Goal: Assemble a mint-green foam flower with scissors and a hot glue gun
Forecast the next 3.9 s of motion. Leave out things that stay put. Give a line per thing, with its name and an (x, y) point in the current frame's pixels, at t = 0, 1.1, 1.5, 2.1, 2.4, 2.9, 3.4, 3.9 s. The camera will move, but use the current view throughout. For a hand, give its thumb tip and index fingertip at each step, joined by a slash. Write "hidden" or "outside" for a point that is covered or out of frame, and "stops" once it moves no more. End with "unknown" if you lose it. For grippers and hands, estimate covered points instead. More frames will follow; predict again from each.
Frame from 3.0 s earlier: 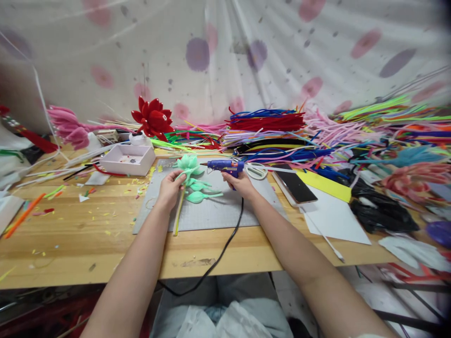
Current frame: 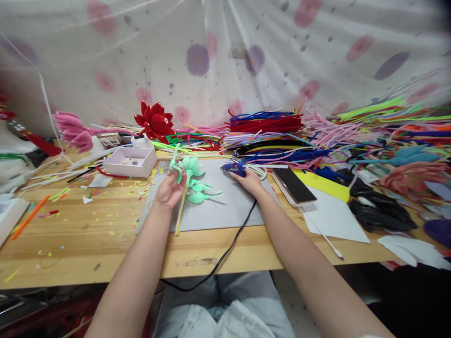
mint-green flower on a yellow stem: (192, 166) (190, 167) (187, 164) (181, 160) (185, 160) (191, 166) stops
mint-green petal with a stalk: (175, 167) (222, 174) (225, 172) (226, 163) (228, 152) (208, 162) (204, 162) (201, 163)
left hand: (178, 171)/(175, 168) (191, 172)/(185, 173) unknown
right hand: (231, 174)/(237, 171) (221, 178)/(225, 173) (226, 179)/(229, 176) (222, 171)/(227, 164) (224, 156)/(228, 157) (209, 165)/(208, 165) (202, 166)/(204, 168) (199, 167)/(205, 170)

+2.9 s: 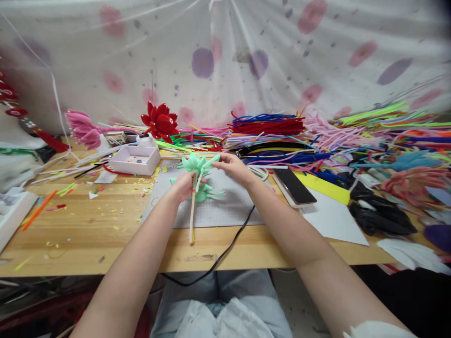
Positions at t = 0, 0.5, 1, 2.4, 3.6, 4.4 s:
mint-green flower on a yellow stem: (195, 165) (197, 165) (195, 166) (192, 164) (182, 158) (194, 169)
left hand: (197, 170)/(202, 174) (195, 165)/(204, 176) (198, 167)/(205, 177) (190, 168)/(197, 173) (180, 165)/(181, 171) (190, 175)/(188, 178)
right hand: (211, 164)/(211, 164) (205, 165)/(207, 167) (202, 166)/(207, 169) (217, 166)/(219, 167) (211, 176)/(210, 176) (203, 180)/(207, 180)

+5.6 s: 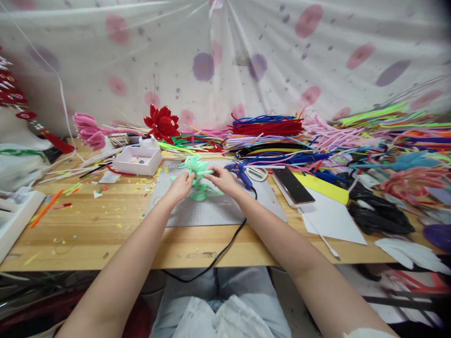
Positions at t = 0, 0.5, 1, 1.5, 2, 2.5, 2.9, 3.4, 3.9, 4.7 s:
mint-green flower on a yellow stem: (196, 167) (194, 167) (194, 167) (196, 166) (195, 161) (190, 154) (192, 160) stops
mint-green petal with a stalk: (202, 187) (202, 187) (202, 187) (202, 187) (202, 187) (202, 187) (202, 187) (201, 187) (203, 177) (198, 177)
left hand: (194, 173)/(194, 181) (193, 174)/(193, 182) (191, 173)/(192, 182) (194, 172)/(193, 180) (193, 168)/(192, 177) (188, 162)/(188, 167) (190, 166)/(188, 169) (192, 168)/(189, 169) (200, 165)/(198, 171) (205, 177)/(201, 176)
right hand: (203, 175)/(206, 176) (206, 171)/(209, 174) (207, 168)/(208, 168) (208, 163)/(210, 166) (206, 162)/(208, 163) (203, 166)/(205, 167) (204, 182)/(207, 183) (207, 196)/(204, 188) (213, 176)/(213, 173) (240, 180)/(245, 179)

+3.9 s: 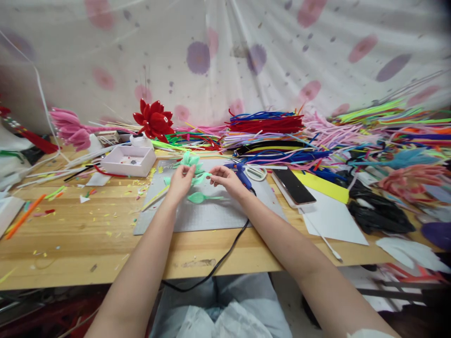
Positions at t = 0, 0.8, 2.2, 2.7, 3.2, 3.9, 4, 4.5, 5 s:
blue hot glue gun: (239, 170) (237, 171) (229, 175) stops
left hand: (197, 166)/(194, 172) (201, 179)/(197, 177) stops
right hand: (210, 177)/(211, 174) (239, 181)/(244, 180) (223, 181)/(230, 188) stops

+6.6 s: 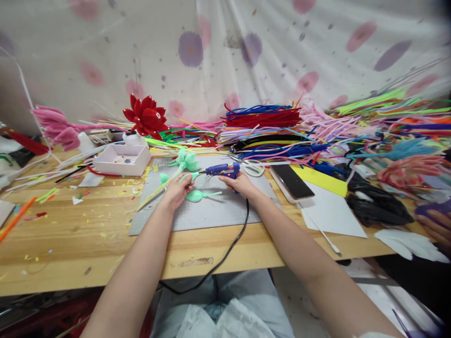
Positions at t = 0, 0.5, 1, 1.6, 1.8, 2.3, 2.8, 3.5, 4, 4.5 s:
blue hot glue gun: (225, 170) (226, 170) (224, 170) (224, 171) (225, 171) (233, 166) (234, 161) (234, 161) (234, 161) hidden
mint-green flower on a yellow stem: (186, 160) (186, 160) (186, 160) (186, 160) (186, 160) (186, 160) (186, 160) (187, 160) (178, 148) (179, 158)
mint-green petal with a stalk: (188, 177) (189, 176) (188, 176) (188, 176) (188, 176) (185, 170) (197, 165) (219, 161) stops
left hand: (194, 175)/(191, 176) (194, 175)/(191, 176) (194, 175)/(190, 176) (194, 175)/(190, 176) (194, 174)/(190, 176) (190, 172)/(186, 170) (198, 159)/(192, 157) (182, 163)/(176, 164) (184, 158)/(180, 160) (187, 167)/(187, 168)
right hand: (219, 177)/(228, 184) (219, 177)/(229, 184) (219, 177)/(228, 183) (219, 178)/(228, 183) (219, 178)/(228, 183) (227, 172)/(232, 172) (217, 183)/(219, 178) (218, 166)/(226, 164) (222, 167)/(223, 164) (219, 166)/(221, 163)

